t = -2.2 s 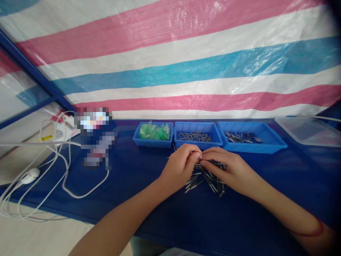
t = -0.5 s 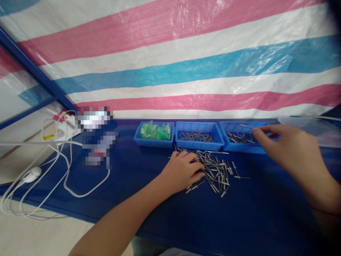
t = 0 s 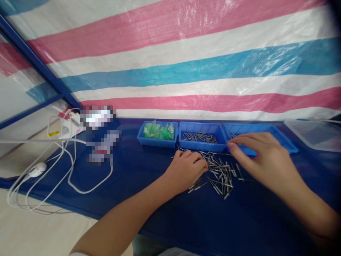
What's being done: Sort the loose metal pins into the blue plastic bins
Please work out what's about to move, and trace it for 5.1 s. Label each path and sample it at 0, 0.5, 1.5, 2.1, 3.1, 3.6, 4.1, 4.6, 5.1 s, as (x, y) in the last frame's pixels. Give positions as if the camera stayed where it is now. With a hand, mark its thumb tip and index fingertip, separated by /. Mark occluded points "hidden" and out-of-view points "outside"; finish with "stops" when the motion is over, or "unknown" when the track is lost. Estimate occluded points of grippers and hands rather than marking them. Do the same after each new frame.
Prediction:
metal pin: hidden (206, 154) (214, 152) hidden hidden hidden hidden hidden hidden
metal pin: hidden hidden hidden hidden (206, 157) (206, 158) (210, 159) (223, 136) hidden
left hand: (207, 169)/(204, 169) (205, 158)/(205, 154) (207, 163)/(206, 160) (203, 171)/(202, 169) (203, 159)/(204, 160) (211, 166)/(207, 165) (212, 166)/(209, 164) (210, 166)/(207, 157) (207, 173)/(206, 170)
right hand: (231, 147)/(229, 147) (209, 164)/(205, 164) (227, 153)/(227, 156) (252, 135)/(250, 136) (210, 162)/(208, 161) (211, 160)/(209, 160) (214, 162)/(211, 162) (234, 144)/(233, 145) (253, 137)/(259, 140)

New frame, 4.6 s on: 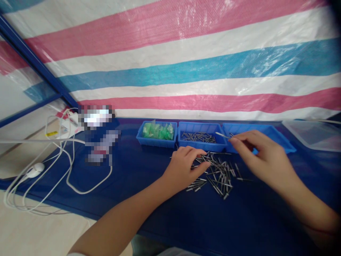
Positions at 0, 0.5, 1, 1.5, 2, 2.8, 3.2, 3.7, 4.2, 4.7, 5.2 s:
left hand: (210, 165)/(206, 157) (207, 173)/(205, 170) (202, 169)/(198, 166) (202, 159)/(203, 158) (204, 155)/(202, 153) (202, 153)/(204, 151) (207, 157)/(207, 160) (208, 176)/(205, 169) (203, 169)/(200, 170) (205, 160)/(205, 161) (205, 156)/(207, 159)
right hand: (233, 143)/(232, 144) (252, 137)/(258, 140) (205, 167)/(203, 167) (208, 162)/(206, 161) (211, 156)/(210, 159) (209, 157)/(208, 156) (219, 156)/(219, 160) (260, 131)/(258, 132) (221, 152)/(219, 148) (210, 162)/(207, 158) (207, 165)/(202, 160)

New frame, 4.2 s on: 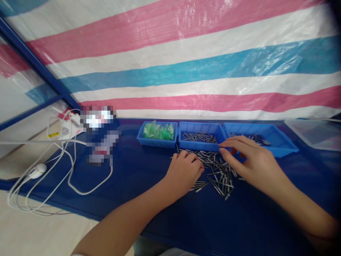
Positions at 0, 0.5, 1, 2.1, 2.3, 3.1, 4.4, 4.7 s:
metal pin: hidden hidden (208, 159) (213, 158) (212, 159) (249, 128) hidden hidden
metal pin: hidden hidden hidden hidden hidden hidden (202, 158) (209, 155)
left hand: (204, 170)/(201, 170) (206, 161)/(206, 162) (206, 157)/(208, 159) (215, 165)/(213, 158) (215, 164)/(217, 165) (211, 175)/(207, 164) (200, 155)/(201, 157) (205, 160)/(204, 163)
right hand: (222, 152)/(219, 149) (211, 162)/(207, 158) (208, 165)/(203, 161) (216, 157)/(217, 160) (215, 160)/(214, 161) (255, 135)/(257, 137) (205, 164)/(202, 165) (215, 153)/(211, 155)

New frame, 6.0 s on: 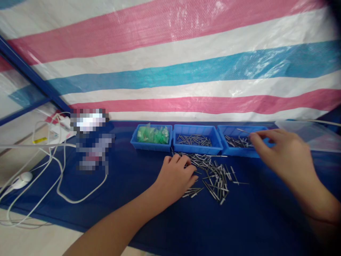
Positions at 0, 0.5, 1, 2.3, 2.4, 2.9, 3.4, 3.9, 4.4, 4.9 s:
metal pin: hidden hidden (199, 160) (253, 129) (250, 133) hidden hidden hidden hidden hidden
metal pin: hidden hidden hidden hidden hidden hidden (199, 163) (203, 164) (200, 164) (226, 137)
left hand: (198, 178)/(195, 172) (197, 170)/(196, 170) (199, 166)/(201, 164) (193, 174)/(191, 170) (193, 174)/(190, 173) (192, 176)/(190, 175) (201, 166)/(196, 166) (209, 171)/(205, 172) (205, 170)/(201, 167) (199, 168)/(197, 165)
right hand: (251, 136)/(250, 140) (218, 155)/(218, 154) (206, 165)/(203, 164) (261, 136)/(258, 142) (260, 138)/(258, 144) (219, 154)/(218, 153) (199, 172)/(196, 168) (207, 166)/(206, 164) (209, 166)/(206, 164) (235, 148)/(231, 150)

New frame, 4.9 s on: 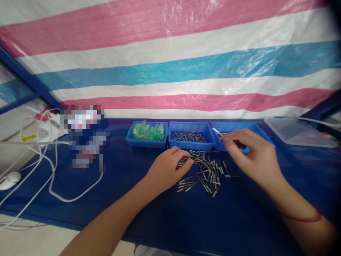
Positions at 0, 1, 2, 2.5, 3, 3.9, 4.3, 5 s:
metal pin: hidden hidden hidden hidden (197, 156) (193, 157) (233, 130) hidden
left hand: (193, 163)/(191, 160) (189, 171)/(185, 164) (187, 169)/(186, 167) (195, 162)/(192, 162) (197, 163)/(195, 161) (198, 162)/(194, 158) (197, 178)/(193, 166) (188, 169)/(185, 167)
right hand: (227, 142)/(223, 145) (201, 160)/(199, 160) (198, 163)/(197, 166) (194, 171)/(190, 168) (201, 157)/(199, 159) (204, 162)/(200, 160) (243, 135)/(244, 140) (207, 154)/(206, 155)

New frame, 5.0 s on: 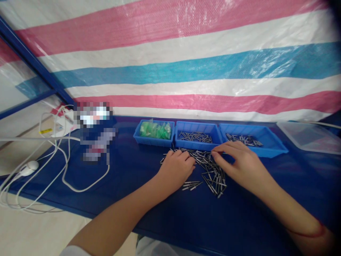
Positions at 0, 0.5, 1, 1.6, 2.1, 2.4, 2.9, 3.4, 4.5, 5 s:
left hand: (194, 167)/(191, 166) (196, 166)/(193, 165) (203, 161)/(201, 160) (204, 166)/(202, 164) (198, 154)/(199, 154) (199, 154)/(200, 154) (200, 157)/(200, 155) (202, 158)/(203, 160) (199, 169)/(198, 168) (202, 164)/(201, 162)
right hand: (215, 154)/(213, 155) (203, 164)/(201, 167) (202, 163)/(199, 165) (206, 159)/(205, 159) (202, 161)/(201, 163) (202, 161)/(200, 164) (208, 157)/(210, 156) (214, 155)/(215, 156) (221, 150)/(218, 148) (205, 162)/(202, 159)

